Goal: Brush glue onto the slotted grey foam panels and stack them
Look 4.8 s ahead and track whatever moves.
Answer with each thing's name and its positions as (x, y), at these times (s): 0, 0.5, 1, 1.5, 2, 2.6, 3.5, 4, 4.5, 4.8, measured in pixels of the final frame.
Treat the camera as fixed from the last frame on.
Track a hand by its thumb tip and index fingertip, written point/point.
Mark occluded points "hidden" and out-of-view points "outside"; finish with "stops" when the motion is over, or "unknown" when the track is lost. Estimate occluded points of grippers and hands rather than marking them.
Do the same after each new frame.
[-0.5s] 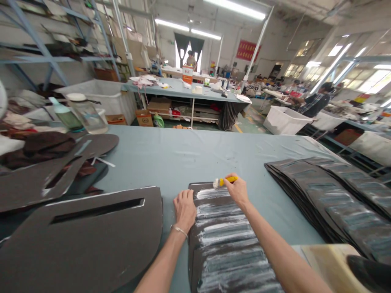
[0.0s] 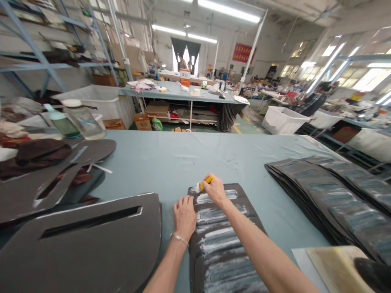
yellow-handled glue brush: (203, 183) (216, 179) (235, 184) (216, 194) (210, 198) (249, 196) (238, 194) (252, 194) (235, 204) (236, 209)
left hand: (190, 207)/(194, 198) (194, 204)/(195, 198) (191, 204)/(192, 198) (193, 215)/(197, 209) (193, 219)/(196, 213) (194, 223)/(198, 216) (197, 223)/(198, 216) (195, 223)/(196, 215) (197, 239)/(200, 228) (194, 241)/(196, 230)
right hand: (209, 181)/(208, 181) (220, 180)/(218, 180) (235, 184)/(233, 183) (222, 193)/(220, 192) (213, 197)/(211, 197) (251, 196)/(250, 197) (235, 193)/(233, 193) (252, 193)/(249, 193) (239, 202)/(237, 201) (239, 209)/(237, 208)

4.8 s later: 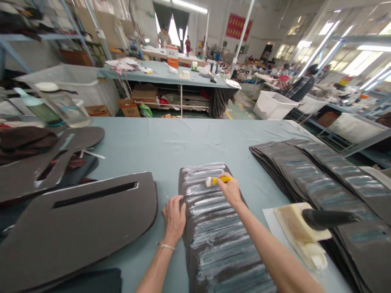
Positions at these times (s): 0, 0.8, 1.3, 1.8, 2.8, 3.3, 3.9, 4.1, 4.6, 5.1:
yellow-handled glue brush: (218, 181) (225, 185) (242, 188) (233, 189) (246, 202) (237, 211) (250, 210) (255, 205) (200, 211) (238, 184)
left hand: (184, 206)/(185, 198) (186, 212)/(187, 205) (189, 219)/(190, 211) (189, 219)/(190, 212) (196, 236)/(196, 226) (193, 238)/(196, 227) (195, 237)/(197, 227) (192, 232)/(194, 224) (188, 231)/(194, 223) (191, 212)/(191, 204)
right hand: (220, 180)/(219, 180) (226, 185)/(225, 186) (242, 188)/(241, 188) (229, 191)/(227, 191) (246, 202)/(242, 201) (237, 211)/(234, 210) (258, 209)/(255, 209) (250, 207)/(247, 206) (208, 209)/(204, 208) (241, 186)/(238, 184)

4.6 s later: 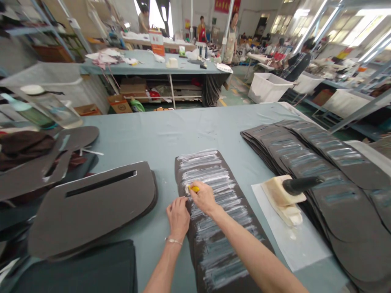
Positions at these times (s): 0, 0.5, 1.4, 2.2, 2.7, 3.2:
yellow-handled glue brush: (193, 189) (226, 164) (202, 209) (212, 220) (255, 214) (260, 235)
left hand: (185, 205)/(190, 200) (187, 191)/(187, 185) (192, 226)/(194, 218) (196, 244)/(199, 233) (194, 244)/(197, 233) (206, 276)/(209, 260)
right hand: (199, 186)/(197, 186) (229, 166)/(226, 165) (205, 208)/(201, 207) (216, 221)/(213, 221) (258, 214)/(254, 213) (261, 236)/(257, 233)

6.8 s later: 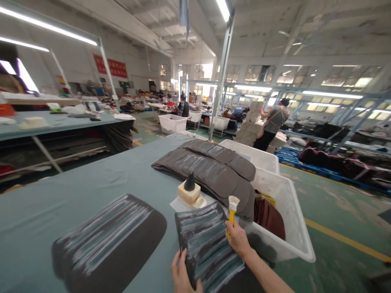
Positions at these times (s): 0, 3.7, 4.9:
yellow-handled glue brush: (232, 215) (167, 127) hidden
fanned batch of grey foam panels: (211, 251) (222, 182) (222, 182)
fanned batch of grey foam panels: (111, 240) (155, 166) (179, 160)
left hand: (191, 278)/(185, 251) (150, 161)/(145, 158) (158, 190)/(162, 195)
right hand: (229, 229)/(224, 225) (168, 137)/(165, 135) unknown

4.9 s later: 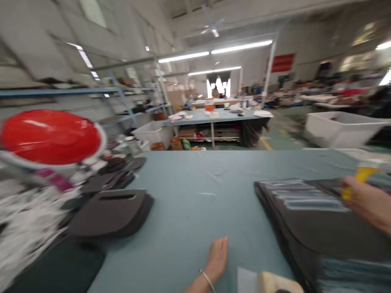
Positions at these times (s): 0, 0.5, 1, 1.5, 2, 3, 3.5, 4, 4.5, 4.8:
yellow-handled glue brush: hidden hidden hidden outside hidden outside outside (34, 224) (64, 191) (110, 187)
dark green fabric piece: (55, 269) (55, 269) outside outside (154, 283) (159, 281) stops
left hand: (226, 239)/(227, 253) outside outside outside outside unknown

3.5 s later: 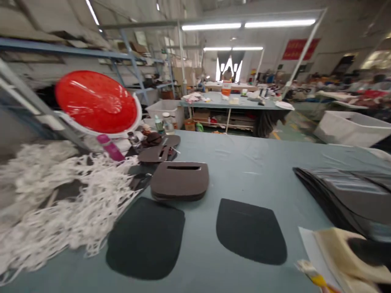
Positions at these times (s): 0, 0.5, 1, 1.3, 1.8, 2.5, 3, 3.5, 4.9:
yellow-handled glue brush: (262, 243) (170, 178) (158, 156) (196, 157) (192, 187) (169, 170) (171, 162) (209, 172) hidden
slotted grey foam panel: (180, 178) (180, 178) (180, 178) (180, 178) (180, 178) (180, 178) (180, 178) (184, 182) (205, 208)

